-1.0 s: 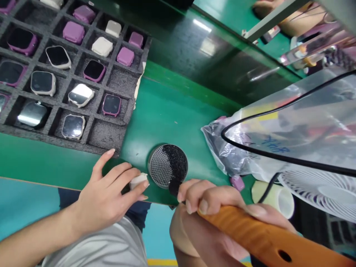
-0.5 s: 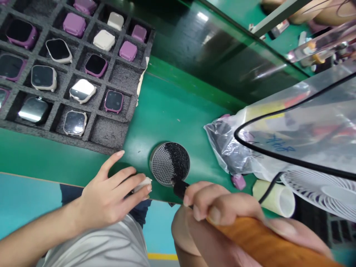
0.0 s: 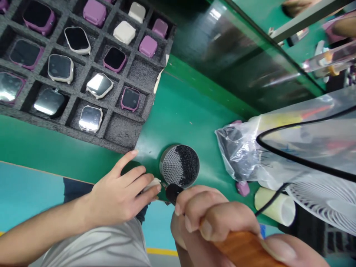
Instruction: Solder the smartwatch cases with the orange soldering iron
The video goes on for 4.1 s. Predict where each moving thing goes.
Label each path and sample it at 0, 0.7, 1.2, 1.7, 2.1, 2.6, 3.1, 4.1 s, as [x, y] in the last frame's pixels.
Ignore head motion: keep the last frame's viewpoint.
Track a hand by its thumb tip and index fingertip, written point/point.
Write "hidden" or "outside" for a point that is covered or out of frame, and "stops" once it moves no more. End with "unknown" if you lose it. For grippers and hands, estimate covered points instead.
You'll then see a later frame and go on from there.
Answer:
orange electric hand tool: [239, 248] [236, 240] [227, 239] [243, 249] outside [302, 265] [253, 249] [228, 244]
right hand: outside/[222, 244] outside/[212, 235] [236, 260]/[199, 229] [235, 260]/[189, 215] unknown

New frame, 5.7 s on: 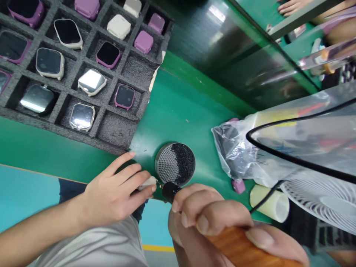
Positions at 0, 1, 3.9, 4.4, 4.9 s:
orange electric hand tool: [239, 246] [248, 258] hidden hidden hidden
purple smartwatch case: [87, 7] [87, 7] [87, 7] [89, 2] outside
left hand: [147, 190]/[151, 187] [148, 190]/[151, 186] outside [93, 7]/outside outside
right hand: [261, 259]/[244, 249] outside/[248, 233] unknown

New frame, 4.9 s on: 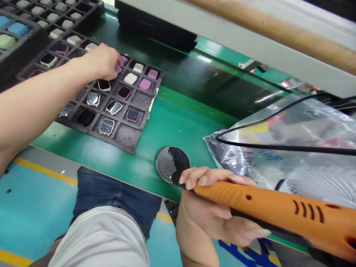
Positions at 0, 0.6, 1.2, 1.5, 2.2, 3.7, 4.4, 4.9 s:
orange electric hand tool: [278, 211] [234, 194] [215, 200] [211, 200] [203, 200] [232, 196] [207, 203] [201, 200]
purple smartwatch case: [118, 68] [146, 175] [149, 179] [149, 179] [150, 178] [149, 178] stops
left hand: [127, 66]/[122, 63] [144, 180]/[153, 177] [150, 185]/[156, 183] [152, 183]/[156, 182] [151, 183]/[156, 180] [148, 188]/[155, 181] [154, 191]/[157, 182] [154, 190]/[156, 182]
right hand: [275, 236]/[240, 178] [293, 238]/[213, 176] [242, 213]/[222, 185] unknown

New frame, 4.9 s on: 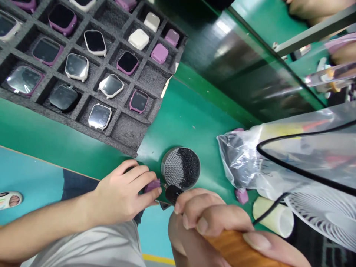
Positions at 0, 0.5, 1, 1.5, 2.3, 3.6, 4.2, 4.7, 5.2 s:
orange electric hand tool: [239, 251] [266, 256] [302, 264] [289, 255] [261, 253] [241, 253] [313, 262] outside [257, 250]
left hand: [156, 198]/[160, 189] [157, 198]/[158, 188] [151, 194]/[157, 186] [149, 188]/[157, 184] [155, 193]/[161, 188] [154, 188]/[159, 187] [151, 193]/[157, 183] [155, 196]/[160, 188] [156, 198]/[161, 188]

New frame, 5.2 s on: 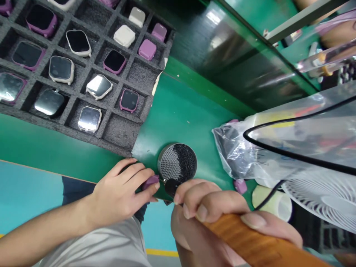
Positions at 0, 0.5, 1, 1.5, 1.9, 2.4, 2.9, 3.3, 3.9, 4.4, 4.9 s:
orange electric hand tool: [250, 242] [239, 243] outside outside outside outside hidden outside outside [302, 264] [255, 257]
purple smartwatch case: [151, 181] [150, 181] [145, 183] outside outside outside [93, 9] [97, 17] stops
white smartwatch case: [124, 36] [124, 36] [124, 36] [124, 36] [124, 36] [124, 36] [130, 30] [142, 173] [143, 177] [143, 177] [148, 183]
left hand: [155, 196]/[158, 186] [153, 193]/[157, 186] [149, 198]/[155, 191] [89, 15]/outside [88, 8]/outside [105, 20]/[110, 6] [137, 37]/[132, 12] [140, 183]/[152, 175] [143, 188]/[153, 181] [143, 187]/[154, 181] [149, 194]/[156, 186]
right hand: [272, 258]/[256, 228] [252, 257]/[239, 225] unknown

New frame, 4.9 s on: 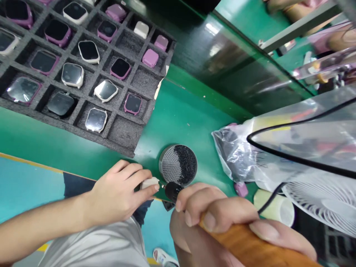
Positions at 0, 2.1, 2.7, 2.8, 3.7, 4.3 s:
orange electric hand tool: [250, 246] hidden [271, 234] [268, 232] [252, 238] [231, 228]
left hand: [151, 193]/[157, 186] [151, 190]/[155, 185] [142, 190]/[156, 186] [142, 190]/[158, 186] [154, 197]/[156, 181] [152, 191]/[158, 184]

